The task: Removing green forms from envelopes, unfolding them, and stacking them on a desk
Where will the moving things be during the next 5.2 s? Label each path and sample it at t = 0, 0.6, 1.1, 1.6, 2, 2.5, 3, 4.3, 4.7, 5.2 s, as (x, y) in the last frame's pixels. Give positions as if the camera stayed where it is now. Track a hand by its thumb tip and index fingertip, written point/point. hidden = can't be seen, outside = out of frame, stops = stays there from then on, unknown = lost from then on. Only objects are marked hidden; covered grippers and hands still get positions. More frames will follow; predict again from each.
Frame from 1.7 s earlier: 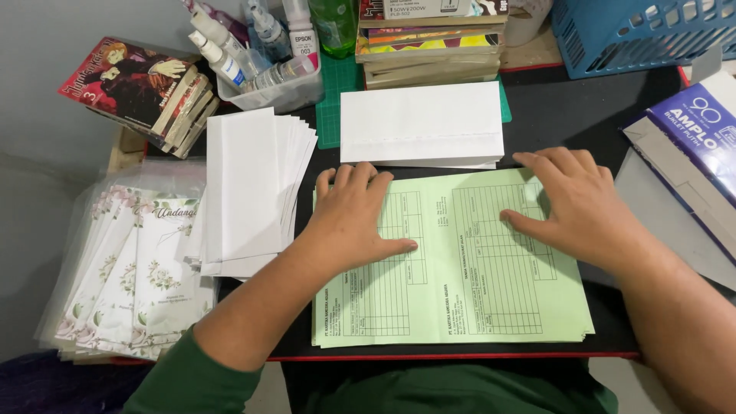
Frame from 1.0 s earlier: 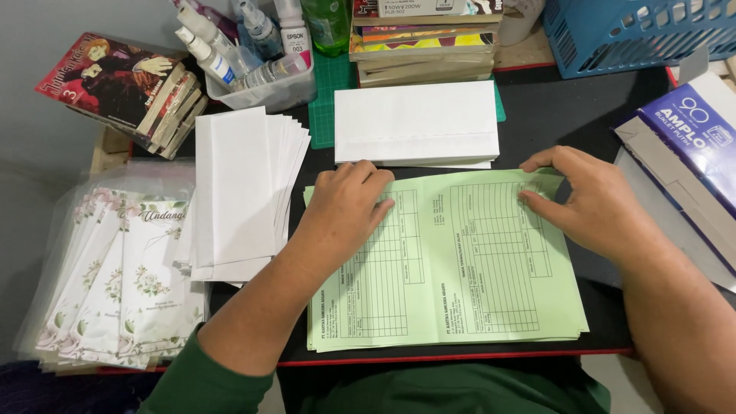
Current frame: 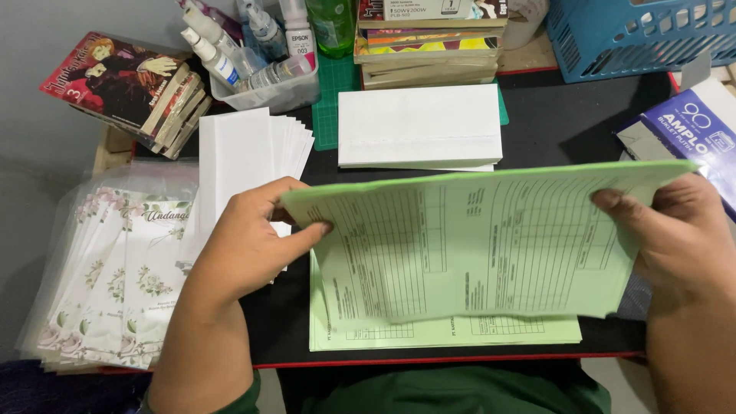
stack of green forms: (471, 239) (453, 219) (448, 236) (467, 221) (472, 239) (440, 282) (438, 266) (433, 286) stops
white envelope: (420, 125) (420, 125) (420, 125) (420, 125) (420, 125) (420, 125) (420, 125) (418, 130) (421, 144) (434, 234)
left hand: (321, 228)/(324, 210) (314, 271)/(296, 251) (328, 281)/(308, 258) (322, 270)/(318, 251) (312, 276)/(293, 247) (323, 284)/(314, 247) (329, 269)/(308, 227) (376, 169)/(388, 138) (361, 153)/(379, 158) (370, 189)/(373, 196)
right hand: (602, 199)/(598, 186) (581, 243)/(593, 244) (591, 266)/(616, 248) (590, 255)/(613, 246) (589, 257)/(611, 233) (560, 276)/(569, 219) (541, 257)/(559, 196) (476, 175)/(461, 139) (491, 147)/(475, 136) (463, 190)/(432, 153)

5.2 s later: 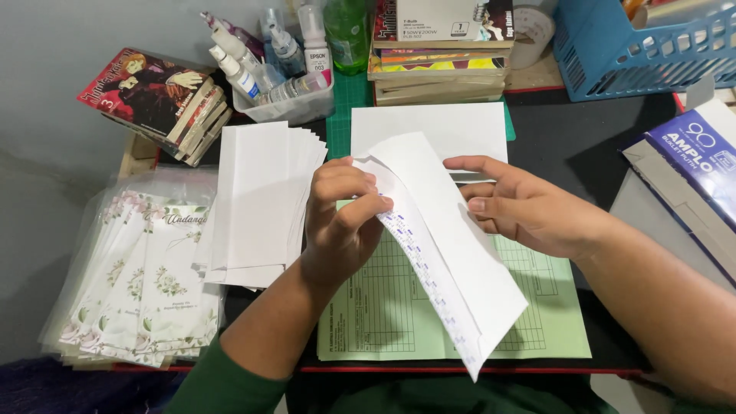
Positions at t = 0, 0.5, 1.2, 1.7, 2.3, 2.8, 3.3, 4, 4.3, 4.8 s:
white envelope: (443, 241) (440, 177) (431, 163) (442, 155) (453, 148) (446, 161) (404, 126) (366, 158) (254, 190) (256, 195)
creased green form: hidden hidden hidden (371, 146) (383, 153) (375, 193) (442, 204) (469, 186) (475, 173) (471, 175)
left hand: (382, 196)/(385, 203) (403, 206)/(410, 181) (411, 197)/(410, 193) (389, 181)/(380, 174) (385, 175)/(376, 146) (365, 166)/(390, 157) (402, 189)/(423, 174) (326, 177)/(304, 125) (224, 190)/(198, 157) (410, 248)/(396, 203)
right hand: (471, 200)/(441, 165) (494, 168)/(492, 148) (477, 190)/(472, 169) (485, 181)/(484, 157) (480, 179)/(486, 148) (488, 169)/(504, 149) (456, 195)/(444, 188) (485, 166)/(464, 156) (496, 161)/(478, 145) (484, 175)/(490, 161)

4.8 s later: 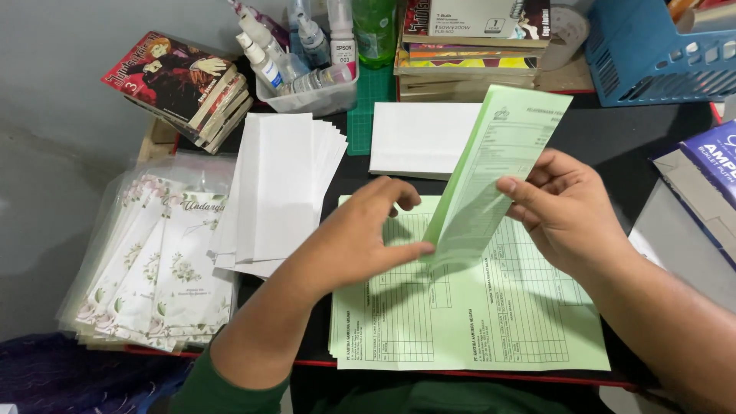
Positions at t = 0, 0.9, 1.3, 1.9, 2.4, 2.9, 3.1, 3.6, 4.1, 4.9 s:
creased green form: (495, 178) (553, 150) (496, 223) (495, 211) (482, 235) (487, 230) (486, 192) (468, 128) (454, 282) (454, 277)
left hand: (429, 250)/(416, 203) (428, 262)/(427, 191) (468, 241)/(454, 204) (452, 217)/(448, 205) (463, 226)/(463, 200) (460, 234)/(438, 172) (421, 190)/(420, 189) (295, 128)/(297, 136) (340, 247)/(331, 211) (345, 240)/(307, 229)
right hand: (509, 180)/(515, 166) (570, 130)/(565, 110) (506, 190)/(474, 173) (496, 202)/(451, 186) (478, 207)/(467, 196) (515, 185)/(522, 169) (546, 167)/(557, 160) (684, 93)/(683, 119) (581, 265)/(580, 209) (556, 251)/(588, 179)

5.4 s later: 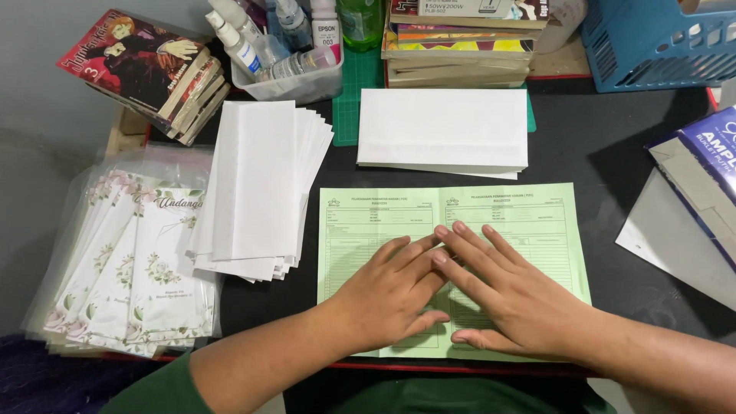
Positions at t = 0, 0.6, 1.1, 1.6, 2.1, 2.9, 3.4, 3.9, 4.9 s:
white envelope: (443, 128) (443, 128) (443, 128) (443, 128) (443, 128) (443, 128) (443, 128) (442, 130) (449, 151)
left hand: (449, 319)/(446, 266) (438, 326)/(414, 219) (449, 313)/(398, 205) (433, 303)/(397, 204) (406, 297)/(361, 203) (435, 314)/(410, 210) (402, 295)/(373, 215) (395, 173)/(405, 136) (423, 177)/(431, 195)
right hand: (449, 339)/(433, 254) (461, 316)/(460, 228) (464, 279)/(500, 199) (465, 279)/(486, 196) (510, 269)/(541, 190) (459, 297)/(480, 205) (492, 273)/(519, 199) (484, 180)/(477, 150) (484, 189)/(479, 157)

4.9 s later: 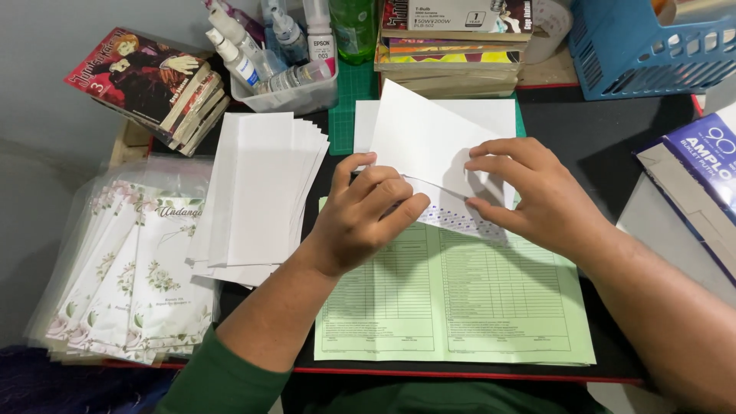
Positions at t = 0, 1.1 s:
right hand: (475, 196)/(469, 164) (477, 184)/(487, 178)

